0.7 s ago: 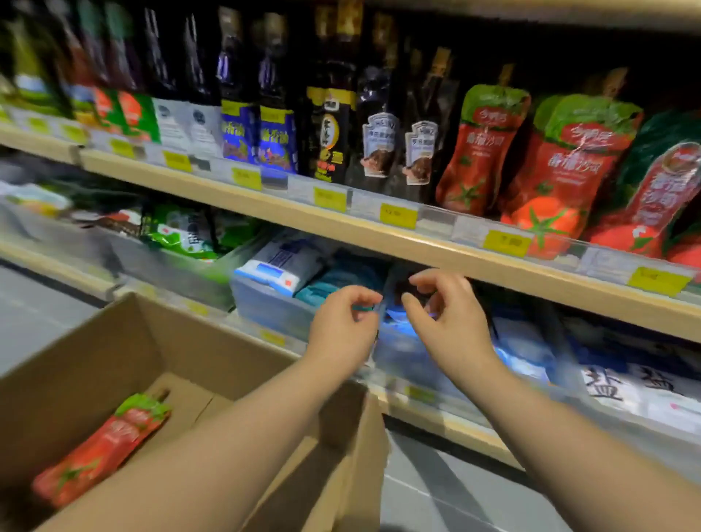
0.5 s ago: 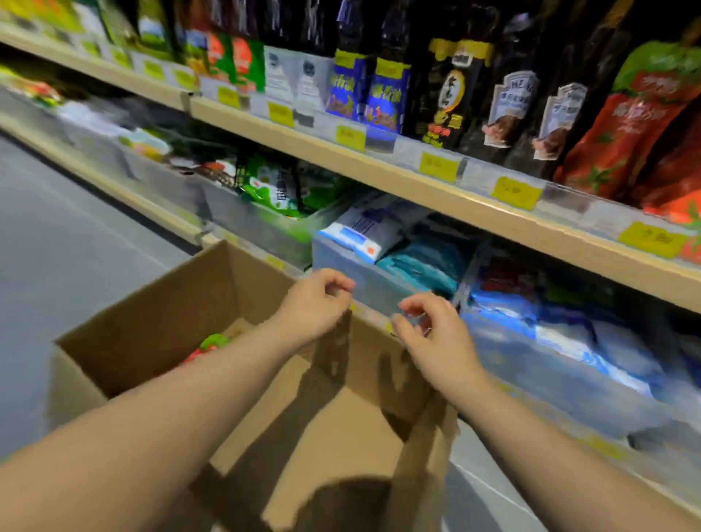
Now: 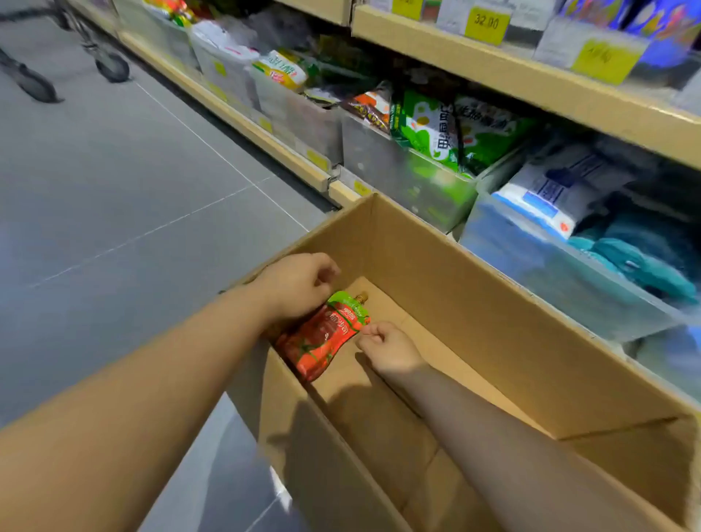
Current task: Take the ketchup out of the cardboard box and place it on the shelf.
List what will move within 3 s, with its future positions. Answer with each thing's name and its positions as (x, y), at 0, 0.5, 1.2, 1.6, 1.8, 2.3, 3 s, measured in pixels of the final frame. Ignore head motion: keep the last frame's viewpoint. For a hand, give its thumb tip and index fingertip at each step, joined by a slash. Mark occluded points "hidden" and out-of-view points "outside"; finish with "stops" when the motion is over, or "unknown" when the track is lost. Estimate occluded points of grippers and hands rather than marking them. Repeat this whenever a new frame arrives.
red ketchup pouch with green top: (324, 335) (330, 329) (408, 304) (700, 299) outside outside outside
left hand: (328, 287)/(336, 272) (315, 332)/(322, 322) (393, 274)/(391, 281) (657, 252)/(658, 265) outside outside outside
right hand: (359, 341)/(356, 343) (325, 339)/(323, 337) (434, 315)/(429, 319) outside outside unknown

